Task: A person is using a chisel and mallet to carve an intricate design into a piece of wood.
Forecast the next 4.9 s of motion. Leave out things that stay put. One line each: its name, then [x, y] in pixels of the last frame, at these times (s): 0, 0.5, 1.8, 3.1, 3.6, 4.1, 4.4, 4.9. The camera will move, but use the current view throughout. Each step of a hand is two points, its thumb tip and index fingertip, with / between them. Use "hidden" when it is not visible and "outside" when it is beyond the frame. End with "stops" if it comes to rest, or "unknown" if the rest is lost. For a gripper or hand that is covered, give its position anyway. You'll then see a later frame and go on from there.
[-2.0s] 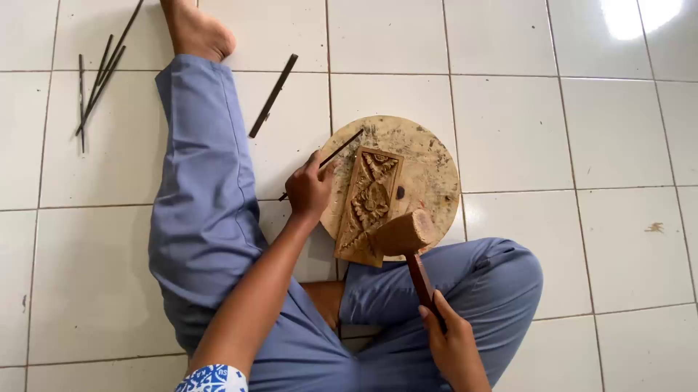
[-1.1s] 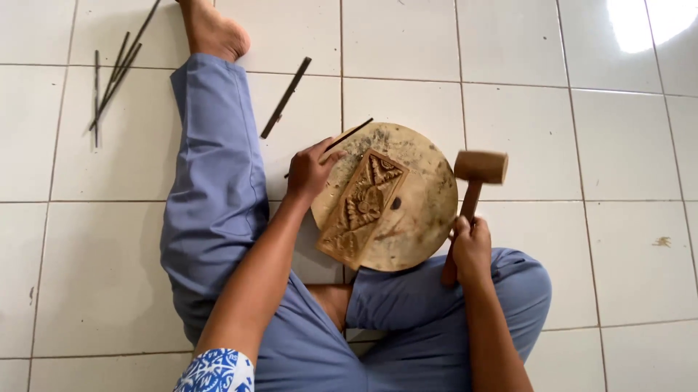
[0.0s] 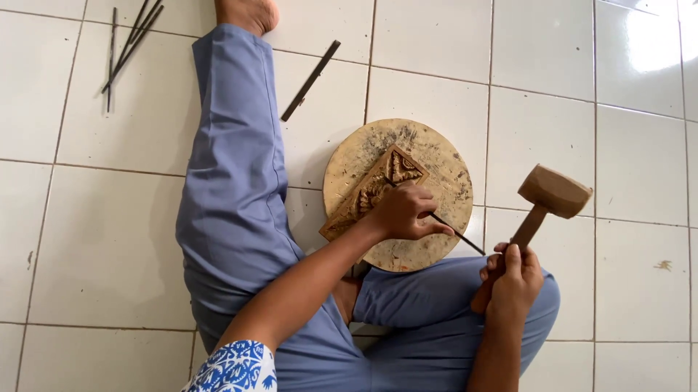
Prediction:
wooden mallet: [542, 209] [549, 232] [530, 250] [526, 249] [527, 252] [522, 258] stops
thin metal chisel: [435, 217] [440, 203] [443, 190] [445, 197] [444, 198] [442, 204] [440, 201] [438, 194]
left hand: [451, 236]/[417, 221] [456, 217]/[421, 209] [446, 193]/[437, 191] [445, 200]/[437, 199] [444, 202]/[435, 200] [447, 206]/[433, 204] [445, 205]/[435, 202] [445, 199]/[434, 193]
right hand: [514, 247]/[504, 251] [511, 278]/[501, 281] [504, 296]/[489, 303] [500, 298]/[489, 300] [503, 298]/[489, 305] [499, 306]/[486, 313] [501, 304]/[491, 311] [501, 302]/[489, 306]

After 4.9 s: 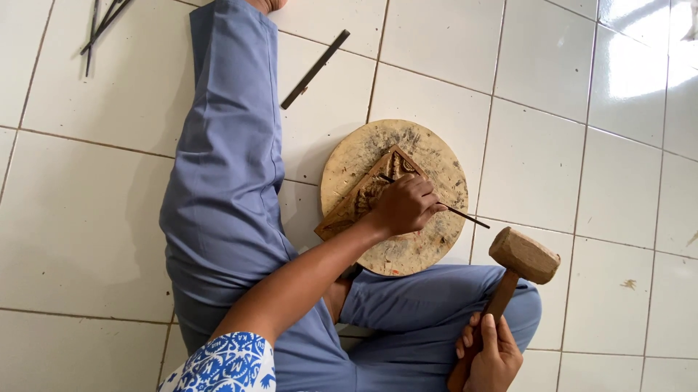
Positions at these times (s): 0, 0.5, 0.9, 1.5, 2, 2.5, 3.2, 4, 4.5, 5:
wooden mallet: [514, 272] [512, 272] [512, 273] [510, 271] [512, 269] [538, 235] [535, 238] [530, 246] [556, 248] [557, 221]
thin metal chisel: [437, 203] [440, 204] [435, 209] [448, 194] [450, 192] [449, 192] [450, 190] [451, 191] [451, 186] [448, 181]
left hand: [444, 209]/[432, 201] [445, 212]/[433, 205] [442, 214]/[429, 210] [452, 199]/[441, 193] [452, 198]/[441, 191] [450, 197]/[444, 189] [451, 194]/[442, 189] [450, 195]/[450, 186] [448, 190]/[443, 185] [443, 186]/[438, 182]
right hand: [491, 315]/[478, 319] [489, 316]/[478, 321] [490, 316]/[479, 319] [487, 314]/[477, 317] [489, 313]/[478, 318] [514, 285]/[499, 298] [516, 290]/[504, 303] [511, 294]/[496, 305] [526, 296]/[508, 306] [523, 278]/[510, 291]

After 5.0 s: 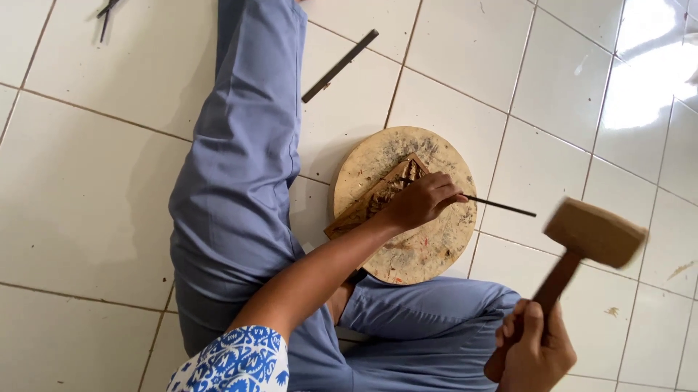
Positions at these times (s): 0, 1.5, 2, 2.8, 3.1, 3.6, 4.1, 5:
wooden mallet: [577, 253] [552, 272] [548, 271] [571, 248] [576, 250] [560, 235] [551, 264] [551, 261]
right hand: [535, 303]/[521, 315] [520, 317]/[505, 328] [517, 317]/[502, 323] [537, 303]/[523, 311] [538, 301]/[524, 313] [533, 287]/[520, 298] [527, 307]/[515, 324] [523, 306]/[511, 320]

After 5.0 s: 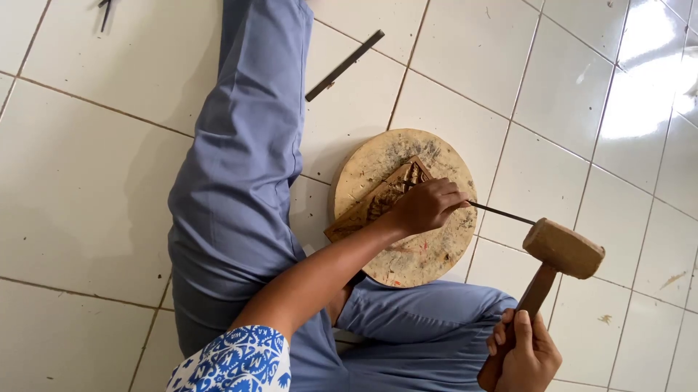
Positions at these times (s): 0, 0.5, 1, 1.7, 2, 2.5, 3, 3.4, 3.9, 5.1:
wooden mallet: [551, 267] [559, 263] [548, 262] [544, 267] [548, 268] [553, 264] [549, 268] [547, 266] [553, 254] [545, 246]
left hand: [464, 206]/[467, 197] [461, 206]/[466, 199] [464, 207]/[466, 201] [464, 208]/[468, 202] [460, 205]/[469, 197] [464, 206]/[467, 199] [466, 202]/[465, 197] [465, 200]/[466, 190] [465, 199]/[468, 189] [454, 192]/[465, 192]
right hand: [522, 311]/[510, 325] [529, 307]/[514, 320] [520, 308]/[509, 321] [519, 311]/[507, 325] [522, 310]/[509, 325] [526, 307]/[514, 323] [524, 311]/[512, 323] [521, 310]/[512, 324] [528, 296]/[513, 311] [526, 289]/[513, 306]

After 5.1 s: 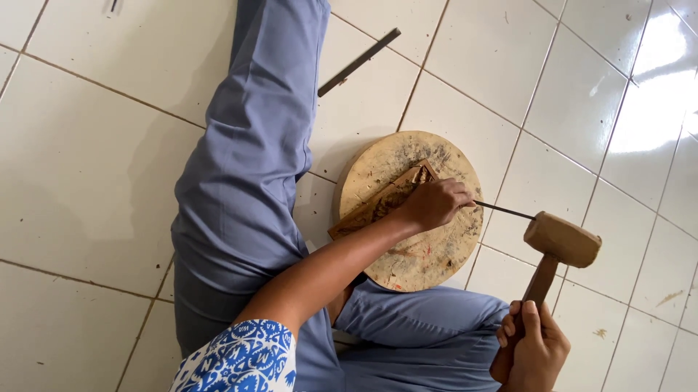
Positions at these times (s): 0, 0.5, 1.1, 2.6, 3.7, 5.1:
left hand: [461, 198]/[473, 199] [460, 201]/[473, 204] [470, 207]/[475, 202] [461, 202]/[475, 202] [465, 201]/[474, 198] [472, 207]/[477, 200]

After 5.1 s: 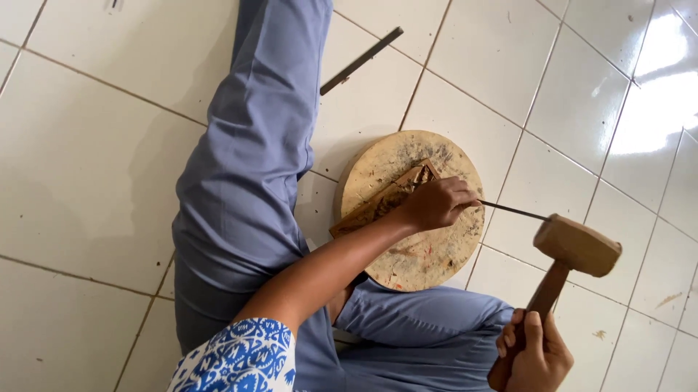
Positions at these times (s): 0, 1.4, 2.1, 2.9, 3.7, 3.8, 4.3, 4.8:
wooden mallet: [564, 265] [562, 271] [575, 259] [582, 242] [577, 224] [587, 230] [568, 238] [566, 235]
thin metal chisel: [482, 201] [481, 197] [481, 193] [481, 188] [475, 179] [482, 186] stops
left hand: [474, 207]/[479, 199] [473, 201]/[478, 190] [473, 197]/[480, 187] [466, 190]/[477, 185] [447, 183]/[469, 172] [452, 186]/[476, 181] stops
right hand: [533, 311]/[520, 327] [533, 312]/[521, 329] [545, 303]/[531, 321] [554, 291]/[538, 304] [555, 270]/[545, 290] [564, 274]/[549, 295] [547, 282]/[536, 300] [544, 281]/[534, 296]

